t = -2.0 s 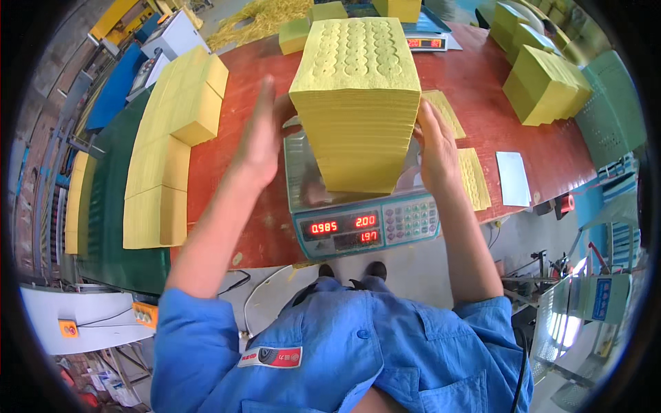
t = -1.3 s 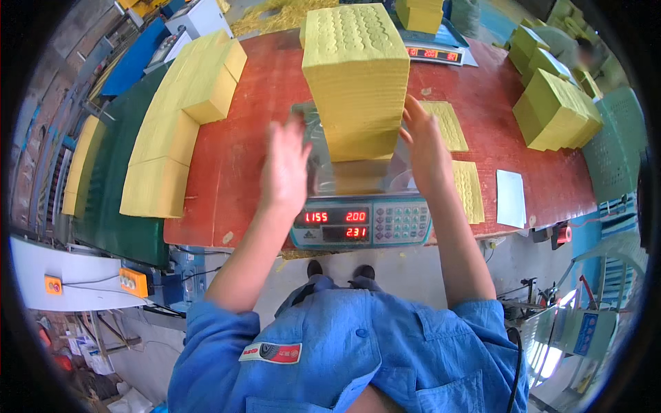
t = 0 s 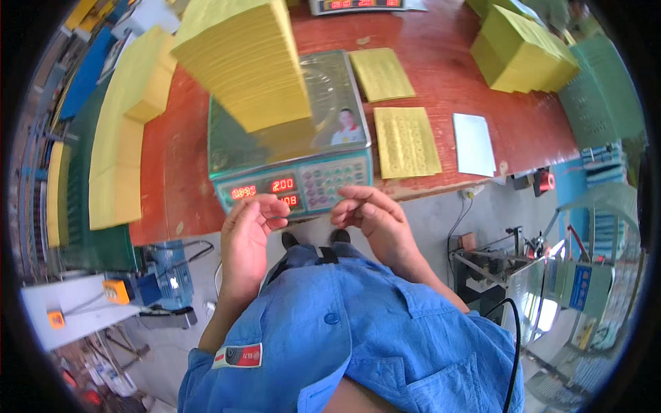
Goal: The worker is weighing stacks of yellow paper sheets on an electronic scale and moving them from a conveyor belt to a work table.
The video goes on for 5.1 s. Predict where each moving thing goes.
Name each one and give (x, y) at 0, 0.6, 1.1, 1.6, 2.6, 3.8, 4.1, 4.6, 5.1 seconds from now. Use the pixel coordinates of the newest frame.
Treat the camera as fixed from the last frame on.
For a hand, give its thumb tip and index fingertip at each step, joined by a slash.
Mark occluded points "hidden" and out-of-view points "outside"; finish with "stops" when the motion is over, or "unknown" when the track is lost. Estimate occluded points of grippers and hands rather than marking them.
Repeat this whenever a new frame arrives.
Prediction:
thin bunch of yellow embossed sheets: (407, 141) (409, 137) (405, 133) (427, 138) outside hidden hidden hidden hidden
left hand: (252, 204)/(272, 199) (406, 181)/(414, 155) (406, 168)/(404, 164) (395, 138)/(397, 127) outside/(204, 10) (420, 177)/(423, 159) (419, 177)/(420, 157) (417, 170)/(416, 164) (411, 186)/(411, 177)
right hand: (365, 206)/(344, 190) (444, 192)/(439, 184) (431, 164)/(422, 169) (472, 178)/(463, 163) outside (461, 155)/(452, 149) (448, 180)/(440, 177) (450, 177)/(442, 174) (425, 176)/(414, 176)

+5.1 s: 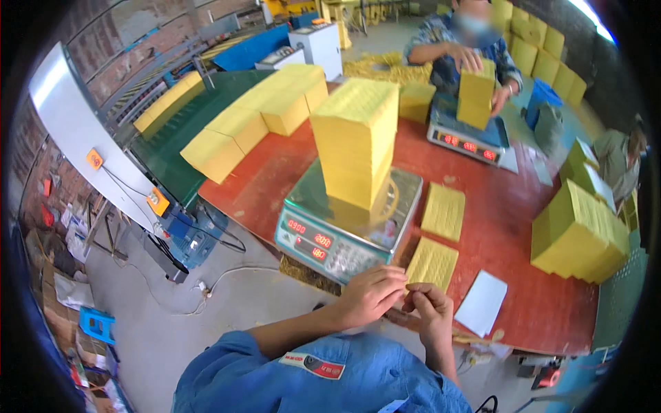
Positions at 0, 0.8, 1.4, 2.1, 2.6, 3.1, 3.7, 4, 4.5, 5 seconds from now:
tall yellow paper stack: (356, 139) (362, 145) (360, 169) (494, 211) (532, 213) stops
yellow paper block: (217, 155) (217, 155) (217, 155) (217, 155) (217, 155) (217, 155) (217, 155) (219, 156) (238, 177) (246, 222)
left hand: (400, 291)/(403, 285) (339, 146)/(354, 150) (343, 110)/(360, 131) (484, 174)/(488, 188) (540, 189)/(532, 201) (545, 214)/(530, 192) (216, 192)/(218, 190) (216, 156)/(208, 146) (227, 184)/(224, 164) (234, 229)/(238, 204)
right hand: (417, 294)/(410, 289) (390, 179)/(395, 169) (360, 264)/(364, 258) (508, 261)/(495, 255) (533, 267)/(526, 259) (528, 268)/(532, 253) (244, 202)/(244, 187) (231, 155)/(236, 143) (252, 179)/(260, 169) (276, 269)/(286, 260)

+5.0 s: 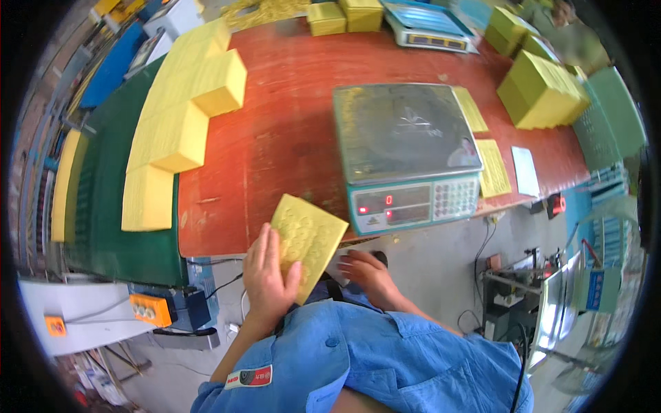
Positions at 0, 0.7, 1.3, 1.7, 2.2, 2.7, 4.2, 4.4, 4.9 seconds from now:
yellow paper block: (303, 246) (399, 104) (416, 117) (416, 117) (416, 117) (416, 117) (416, 117) (416, 117) (423, 140)
yellow paper block: (179, 137) (179, 137) (179, 137) (185, 138) (249, 204) (262, 235) (445, 70) stops
left hand: (295, 266)/(275, 233) (398, 147)/(405, 138) (189, 155)/(171, 152) (192, 142)/(169, 136) (235, 209)/(241, 175) (250, 263)/(253, 252) (419, 48)/(407, 65) (416, 48)/(406, 65) (376, 75)/(398, 75)
right hand: (355, 265)/(350, 247) (446, 124)/(442, 93) (210, 143)/(189, 112) (181, 130)/(177, 113) (268, 171)/(275, 155) (281, 233)/(283, 212) (464, 85)/(446, 82) (464, 87)/(447, 84) (472, 98)/(439, 96)

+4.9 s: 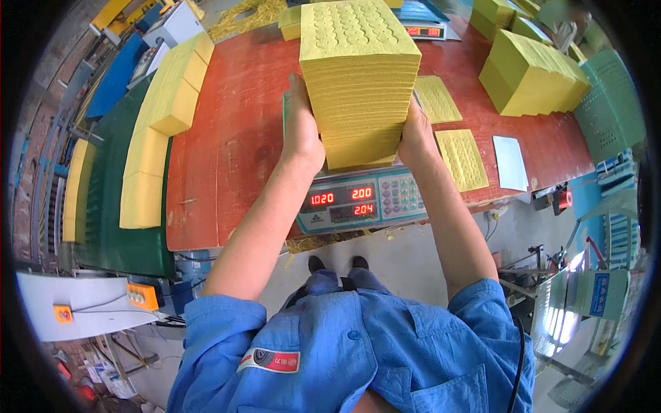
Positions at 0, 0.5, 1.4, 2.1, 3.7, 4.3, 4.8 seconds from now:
thin bunch of yellow embossed sheets: (462, 159) (462, 159) (462, 159) (462, 159) (476, 189) (419, 56) (348, 25)
yellow paper block: (359, 57) (340, 64) stops
left hand: (291, 78)/(323, 72) (269, 209)/(297, 188) (306, 201)/(333, 193) (441, 210)/(447, 204) (456, 209)/(454, 203) (347, 97)/(346, 122) (306, 31)/(301, 51)
right hand: (410, 82)/(381, 85) (449, 199)/(421, 176) (436, 204)/(406, 189) (475, 214)/(462, 204) (491, 206)/(484, 200) (471, 113)/(477, 116) (392, 28)/(392, 12)

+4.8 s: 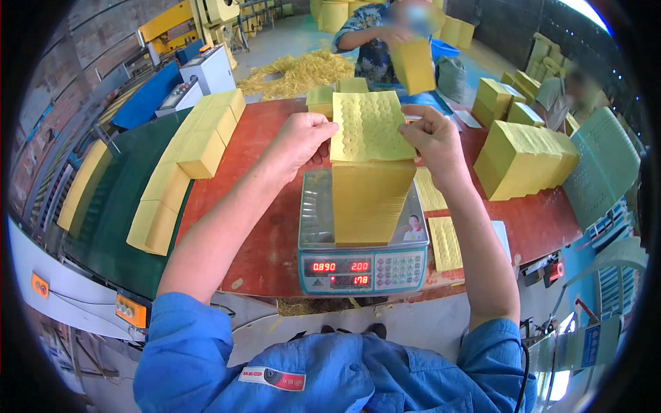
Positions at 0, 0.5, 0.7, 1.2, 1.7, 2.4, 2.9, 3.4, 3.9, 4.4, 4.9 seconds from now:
thin bunch of yellow embossed sheets: (370, 126) (370, 133) (373, 130) (370, 135) (362, 133) (353, 131) (358, 170) (352, 159) (438, 145) (452, 126) (473, 134)
yellow paper block: (367, 219) (367, 219) (367, 219) (367, 219) (367, 219) (355, 222) (360, 246) (370, 236) (464, 202) (461, 183) (470, 186)
yellow paper block: (372, 173) (372, 173) (372, 173) (372, 173) (372, 173) (353, 167) (359, 194) (365, 184) (455, 162) (460, 144) (480, 150)
left hand: (338, 126)/(332, 142) (337, 129)/(326, 148) (338, 130)/(321, 146) (256, 200)/(265, 223) (274, 218)/(280, 237) (325, 181)/(334, 177) (313, 199)/(327, 194) (344, 153)/(349, 162) (433, 140)/(439, 146) (451, 132)/(453, 141) (469, 137)/(462, 144)
right hand: (402, 131)/(404, 116) (405, 139)/(408, 124) (408, 135)/(408, 124) (435, 193)/(425, 184) (411, 216)/(402, 207) (394, 200)/(385, 190) (403, 231)/(399, 218) (399, 249)/(379, 248) (483, 208)/(465, 206) (479, 189)/(468, 190) (491, 197)/(479, 194)

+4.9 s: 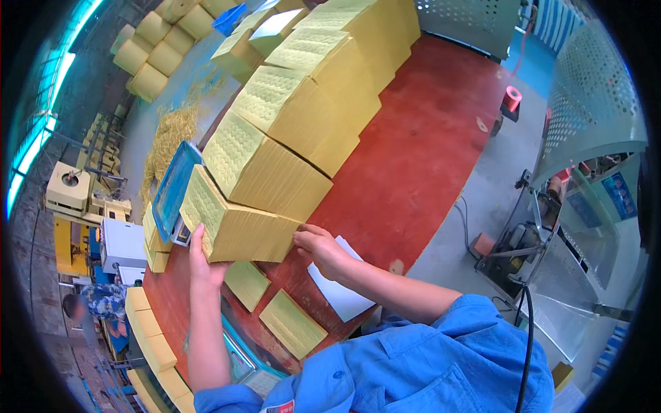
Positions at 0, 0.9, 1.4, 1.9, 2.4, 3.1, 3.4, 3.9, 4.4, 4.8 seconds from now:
yellow paper block: (268, 235) (271, 232) (272, 216) stops
yellow paper block: (220, 219) (219, 215) (228, 202) stops
yellow paper block: (159, 353) (159, 353) (159, 353) (159, 353) (159, 353) (164, 347) (164, 349) (169, 353) (208, 388) (226, 405)
yellow paper block: (145, 324) (145, 324) (145, 324) (145, 324) (145, 324) (145, 324) (147, 322) (157, 319) (189, 352) (192, 384)
left hand: (199, 226)/(215, 216) (198, 221)/(209, 211) (210, 362)/(208, 349) outside (182, 400)/(183, 396) (165, 343)/(152, 342) (165, 344)/(152, 344) (173, 352)/(159, 347) (217, 397)/(195, 384) (240, 412)/(214, 402)
right hand: (294, 232)/(290, 225) (307, 244)/(300, 239) (236, 356)/(233, 359) outside (206, 412)/outside (151, 359)/(143, 350) (142, 324)/(136, 317) (151, 323)/(149, 314) (180, 356)/(175, 346) (198, 394)/(188, 387)

